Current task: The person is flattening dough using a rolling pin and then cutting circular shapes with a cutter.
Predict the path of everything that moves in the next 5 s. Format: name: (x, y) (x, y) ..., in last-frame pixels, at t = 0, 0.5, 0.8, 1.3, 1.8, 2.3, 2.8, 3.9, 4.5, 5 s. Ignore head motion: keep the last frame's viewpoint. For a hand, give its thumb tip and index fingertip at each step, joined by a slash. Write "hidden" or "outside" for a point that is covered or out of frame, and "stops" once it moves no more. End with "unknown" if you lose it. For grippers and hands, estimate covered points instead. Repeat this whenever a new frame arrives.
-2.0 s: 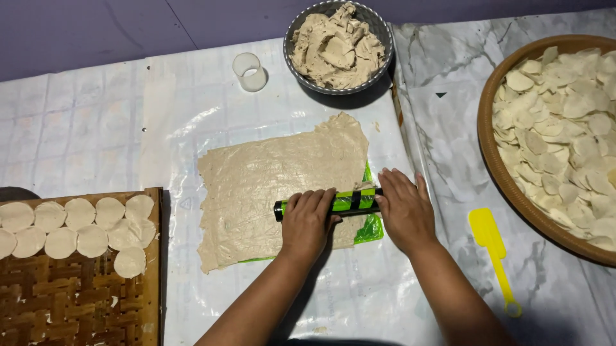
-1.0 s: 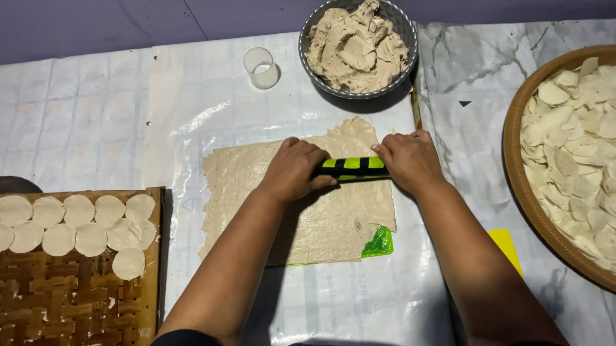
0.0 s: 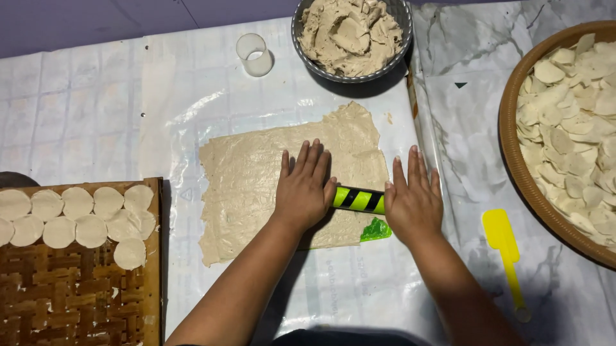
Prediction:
green and black striped rolling pin: (358, 200) (356, 210) (352, 226) (343, 268) (345, 217) (348, 180) (342, 164) (327, 115) (334, 146) (327, 124)
left hand: (333, 180)/(323, 152) (322, 172)/(312, 141) (315, 204)/(309, 170) (300, 272)/(305, 248) (318, 215)/(302, 184) (309, 142)/(295, 116) (312, 156)/(300, 130) (263, 80)/(265, 71) (298, 156)/(289, 133) (285, 96)/(274, 78)
right hand: (389, 182)/(399, 158) (391, 173)/(399, 149) (387, 208)/(394, 181) (381, 292)/(384, 254) (370, 218)/(392, 190) (379, 137)/(383, 129) (361, 157)/(377, 134) (372, 131)/(369, 107) (352, 151)/(369, 120) (355, 140)/(359, 109)

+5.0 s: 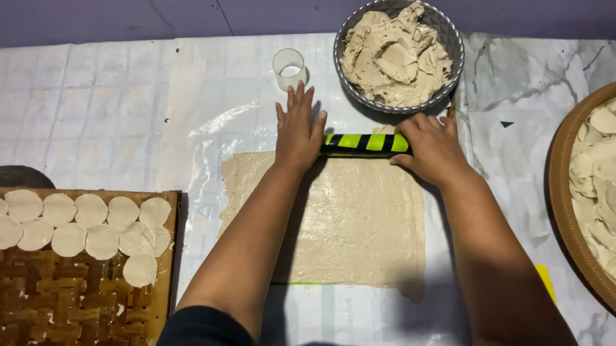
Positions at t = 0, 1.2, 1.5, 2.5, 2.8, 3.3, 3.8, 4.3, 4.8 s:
green and black striped rolling pin: (364, 144) (287, 242) (290, 255) (287, 299) (283, 277) (288, 193) (295, 155) (279, 151) (296, 120)
translucent round plastic cutter: (290, 69) (290, 69) (290, 69) (290, 69) (290, 69) (290, 69) (290, 69) (299, 82) (323, 151)
left hand: (324, 112)/(313, 90) (254, 213)/(240, 185) (255, 234)/(242, 203) (239, 316)/(240, 283) (224, 288)/(230, 261) (254, 179)/(238, 156) (259, 117)/(238, 93) (263, 170)/(260, 144) (268, 133)/(267, 111)
right hand: (392, 164)/(399, 132) (307, 225)/(323, 195) (307, 252)/(328, 214) (338, 311)/(330, 282) (331, 290)/(328, 257) (314, 191)/(335, 161) (310, 113)/(328, 109) (311, 99)/(315, 94) (338, 160)/(343, 160)

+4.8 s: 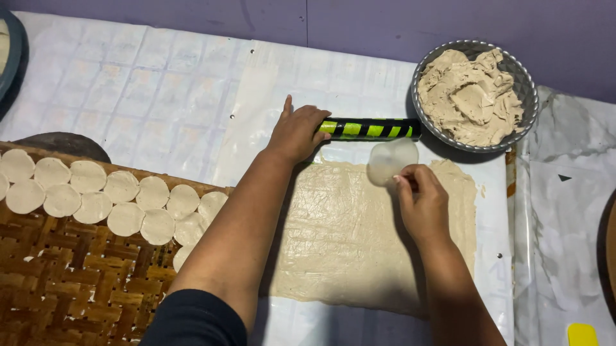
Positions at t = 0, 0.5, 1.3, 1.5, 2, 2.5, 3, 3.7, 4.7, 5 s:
translucent round plastic cutter: (393, 161) (386, 217) (276, 287) (273, 289) (268, 292) (274, 273) (270, 279) (307, 288) (341, 285) (346, 294)
left hand: (328, 137)/(330, 115) (248, 253)/(256, 242) (240, 266)/(250, 251) (240, 265)/(252, 252) (242, 265)/(254, 251) stops
right hand: (400, 174)/(404, 174) (391, 227)/(395, 225) (295, 291)/(299, 281) (292, 292)/(297, 282) (277, 277)/(292, 247) (271, 268)/(288, 240) (265, 276)/(285, 241) (307, 279)/(322, 249) (339, 262)/(354, 238) (346, 276)/(362, 250)

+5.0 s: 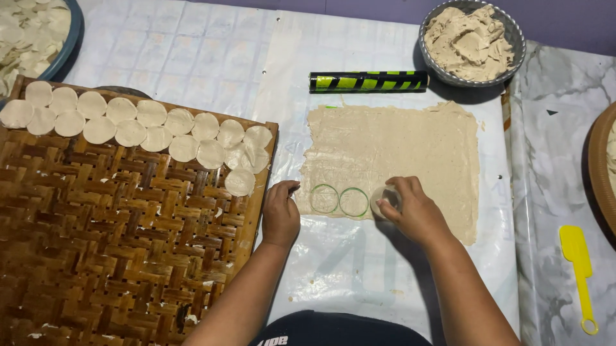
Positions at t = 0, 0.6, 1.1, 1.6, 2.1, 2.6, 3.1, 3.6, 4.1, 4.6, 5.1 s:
translucent round plastic cutter: (385, 203) (383, 205) (395, 201) (416, 207) (413, 206) (456, 207) (447, 212) (452, 210) (468, 187) (466, 187) (452, 181)
right hand: (379, 203)/(391, 183) (373, 205)/(384, 188) (390, 199)/(399, 183) (409, 205)/(421, 191) (407, 205)/(419, 193) (454, 203)/(465, 187) (444, 210)/(454, 198) (451, 203)/(462, 191) (464, 179)/(477, 171) (465, 180)/(477, 173) (449, 172)/(463, 161)

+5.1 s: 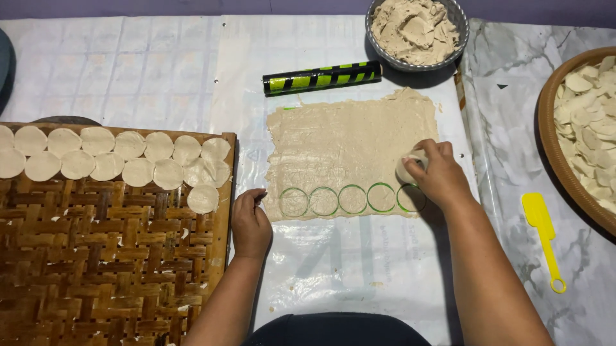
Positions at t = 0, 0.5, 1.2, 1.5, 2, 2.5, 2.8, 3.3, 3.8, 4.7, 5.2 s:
translucent round plastic cutter: (411, 167) (395, 172) (392, 168) (367, 170) (366, 174) (357, 170) (336, 174) (333, 174) (328, 173) (302, 177) (292, 164)
right hand: (407, 159)/(418, 147) (388, 167)/(398, 158) (385, 163)/(396, 151) (359, 167)/(370, 154) (356, 171)/(367, 159) (349, 164)/(361, 151) (327, 172)/(336, 156) (324, 173)/(335, 157) (318, 169)/(331, 154) (293, 179)/(302, 162) (282, 162)/(292, 144)

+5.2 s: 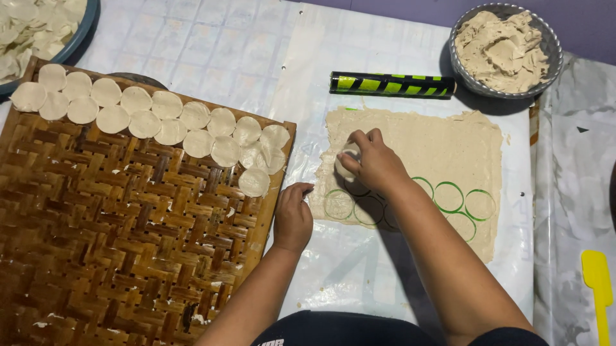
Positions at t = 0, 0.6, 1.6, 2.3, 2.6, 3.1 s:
translucent round plastic cutter: (348, 162) (341, 155) (374, 156) (377, 153) (408, 158) (405, 158)
right hand: (340, 159)/(352, 143) (331, 156)/(340, 143) (365, 153)/(375, 140) (371, 148)/(381, 137) (403, 151)/(414, 140) (398, 153)/(409, 145)

